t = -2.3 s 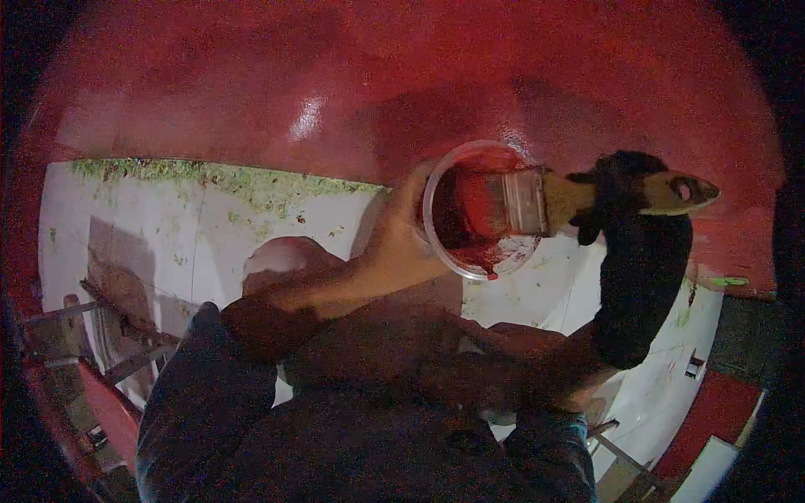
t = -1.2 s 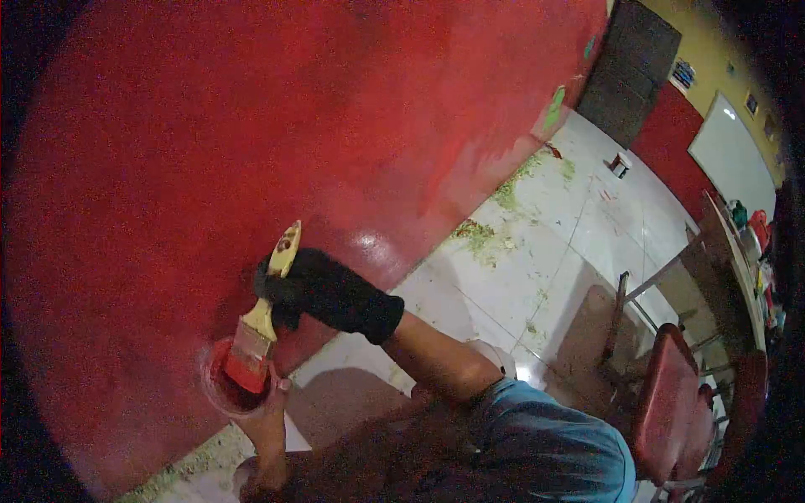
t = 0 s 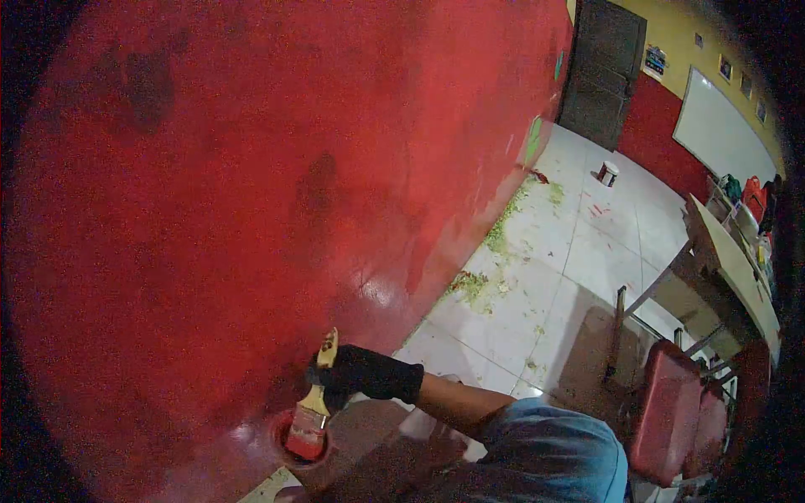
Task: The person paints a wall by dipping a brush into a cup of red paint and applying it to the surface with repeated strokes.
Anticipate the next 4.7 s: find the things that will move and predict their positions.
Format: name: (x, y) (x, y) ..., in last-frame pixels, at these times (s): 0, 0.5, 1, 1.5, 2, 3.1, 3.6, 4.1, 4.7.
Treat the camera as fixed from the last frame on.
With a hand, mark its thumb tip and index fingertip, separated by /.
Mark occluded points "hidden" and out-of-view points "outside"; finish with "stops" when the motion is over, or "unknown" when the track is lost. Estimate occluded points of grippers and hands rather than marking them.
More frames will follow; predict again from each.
clear plastic cup of red paint: (301, 439) (232, 491) hidden hidden hidden hidden hidden hidden hidden
wooden-handled paintbrush: (314, 397) (282, 405) hidden hidden hidden hidden hidden hidden hidden
left hand: (292, 445)/(283, 422) outside unknown
right hand: (314, 381)/(316, 385) (317, 417)/(289, 378) unknown

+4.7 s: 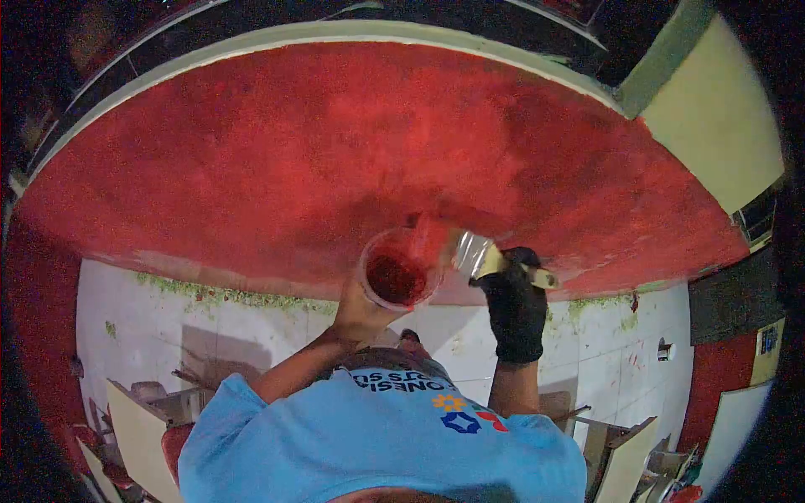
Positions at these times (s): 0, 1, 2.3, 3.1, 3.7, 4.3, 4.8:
clear plastic cup of red paint: (399, 270) (265, 292) (237, 316) (262, 359) (264, 363) (278, 362) (297, 378)
wooden-handled paintbrush: (485, 258) (513, 240) (437, 226) (508, 227) (419, 255) (412, 265) (388, 287)
left hand: (421, 308)/(394, 244) (301, 305)/(262, 282) (266, 327)/(232, 305) (301, 372)/(246, 348) (303, 375)/(245, 351) (307, 381)/(256, 348) (326, 397)/(279, 367)
right hand: (482, 282)/(492, 269) (483, 264)/(494, 237) (447, 244)/(446, 233) (451, 263)/(445, 255) (442, 260)/(444, 255) (421, 269)/(420, 264) (399, 291)/(395, 281)

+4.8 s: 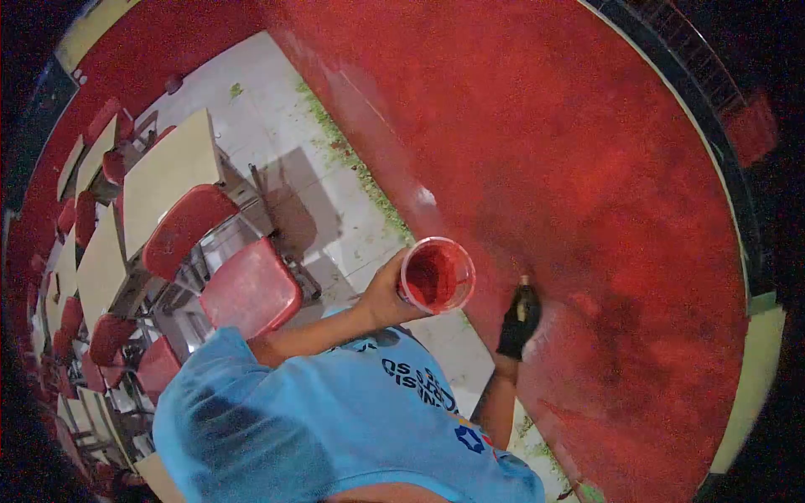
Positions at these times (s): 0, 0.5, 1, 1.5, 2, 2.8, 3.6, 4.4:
clear plastic cup of red paint: (435, 275) (431, 277) (402, 210) (414, 182) (435, 178) (460, 201) (469, 197) (471, 205)
wooden-handled paintbrush: (523, 289) (508, 331) (499, 255) (505, 244) (518, 230) (533, 227) (544, 220) (508, 191)
left hand: (440, 311)/(431, 253) (433, 311)/(426, 255) (401, 243)/(413, 193) (405, 208)/(427, 170) (421, 206)/(445, 166) (455, 237)/(477, 191) (467, 234)/(485, 176) (456, 234)/(479, 182)
right hand: (527, 300)/(531, 291) (506, 336)/(509, 331) (497, 271)/(504, 267) (512, 250)/(511, 252) (525, 238)/(523, 240) (541, 244)/(554, 240) (549, 232)/(564, 225) (513, 201)/(535, 185)

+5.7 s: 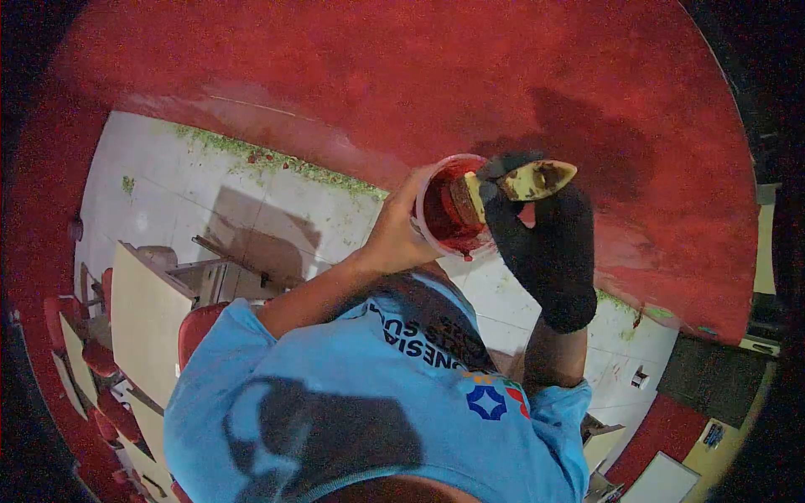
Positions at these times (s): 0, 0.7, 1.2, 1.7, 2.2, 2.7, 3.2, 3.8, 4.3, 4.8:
clear plastic cup of red paint: (458, 206) (452, 229) (381, 252) (310, 246) (277, 185) (273, 177) (247, 168) (250, 150) (230, 134) (299, 152)
wooden-handled paintbrush: (497, 192) (487, 219) (468, 232) (388, 215) (336, 149) (318, 150) (290, 165) (297, 154) (268, 152) (324, 172)
left hand: (470, 252)/(456, 163) (457, 272)/(444, 188) (399, 292)/(367, 215) (357, 273)/(304, 203) (312, 204)/(265, 158) (295, 191)/(275, 155) (263, 187)/(254, 145) (264, 173)/(259, 130) (229, 150)/(243, 122) (296, 168)/(310, 143)
right hand: (489, 189)/(496, 176) (480, 219)/(491, 207) (489, 238)/(498, 208) (412, 213)/(410, 192) (362, 136)/(354, 136) (318, 172)/(321, 164) (286, 182)/(288, 183) (292, 178)/(290, 175) (259, 170)/(262, 164) (320, 179)/(326, 173)

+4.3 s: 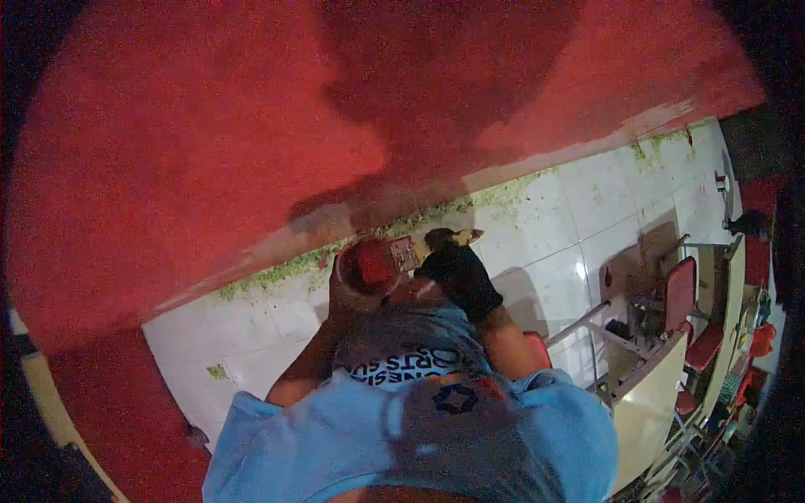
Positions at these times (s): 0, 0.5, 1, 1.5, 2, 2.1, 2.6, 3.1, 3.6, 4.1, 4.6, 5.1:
clear plastic cup of red paint: (369, 269) (405, 226) (417, 209) (401, 219) (385, 229) (384, 230) (381, 237) stops
wooden-handled paintbrush: (419, 251) (440, 224) (458, 206) (485, 194) (490, 188) (479, 193) (463, 193) (450, 194) (432, 198) (413, 206) (402, 213) (393, 219)
left hand: (389, 285)/(368, 245) (418, 242)/(407, 210) (427, 230)/(414, 203) (412, 234)/(395, 210) (402, 242)/(383, 223) (402, 244)/(382, 223) (399, 250)/(379, 230) stops
right hand: (428, 275)/(423, 267) (442, 233)/(442, 224) (451, 218)/(461, 207) (476, 204)/(479, 198) (480, 202)/(484, 192) (469, 207)/(470, 196) (444, 209)/(445, 200) (438, 214)/(433, 205) (427, 215)/(428, 204) (416, 215)/(415, 207) (403, 222)/(408, 209) (399, 224)/(395, 213)

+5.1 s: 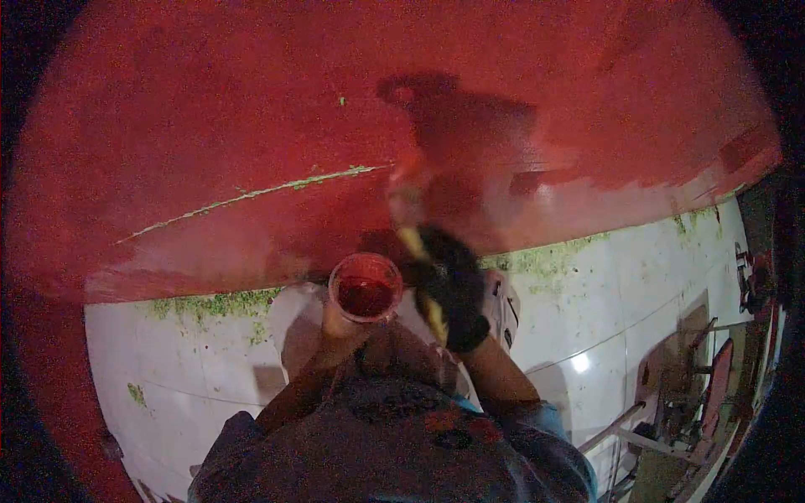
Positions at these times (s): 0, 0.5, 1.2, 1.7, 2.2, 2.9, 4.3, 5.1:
clear plastic cup of red paint: (366, 288) (363, 290) (357, 293) (351, 293) (346, 293) (341, 292) (365, 303) (366, 301)
wooden-handled paintbrush: (413, 243) (435, 255) (509, 224) (471, 215) (374, 265) (437, 242) (381, 290) hidden
left hand: (390, 318)/(363, 272) (356, 327)/(363, 273) (384, 323)/(352, 274) (377, 322)/(347, 276) (377, 321)/(335, 269) (372, 318)/(331, 269) (385, 324)/(347, 272) (389, 327)/(352, 272)
right hand: (426, 256)/(420, 230) (440, 261)/(437, 244) (467, 253)/(462, 242) (461, 249)/(460, 232) (379, 283)/(371, 254) (436, 263)/(433, 249) (377, 289)/(382, 277) unknown

